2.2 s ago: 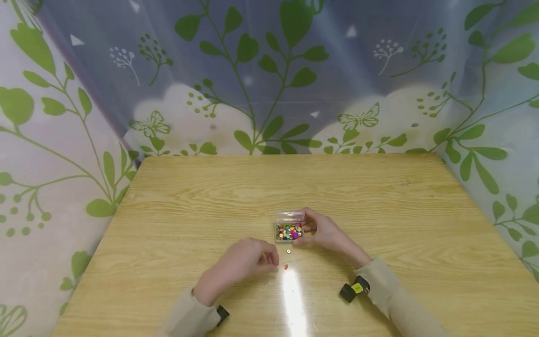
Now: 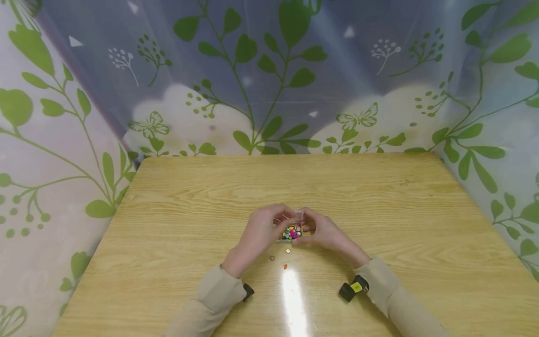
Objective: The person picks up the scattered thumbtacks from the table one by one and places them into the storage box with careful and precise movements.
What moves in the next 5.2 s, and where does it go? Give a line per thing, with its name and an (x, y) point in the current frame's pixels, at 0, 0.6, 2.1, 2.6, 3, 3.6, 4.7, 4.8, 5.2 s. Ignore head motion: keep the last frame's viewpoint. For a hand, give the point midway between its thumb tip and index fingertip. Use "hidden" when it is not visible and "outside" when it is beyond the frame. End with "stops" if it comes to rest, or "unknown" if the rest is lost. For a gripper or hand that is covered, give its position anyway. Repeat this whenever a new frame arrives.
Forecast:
left hand: (294, 217) (284, 239) (286, 233) (293, 218) (293, 235) (288, 262) (291, 231) (293, 226) (295, 217)

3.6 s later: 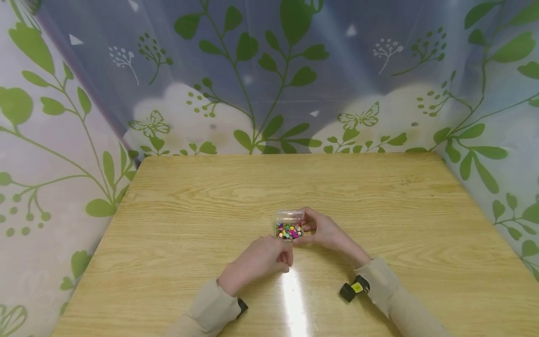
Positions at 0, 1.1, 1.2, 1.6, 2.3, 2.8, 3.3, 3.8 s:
left hand: (289, 262) (292, 231) (294, 226) (296, 217) (292, 245) (291, 248) (290, 247) (292, 228)

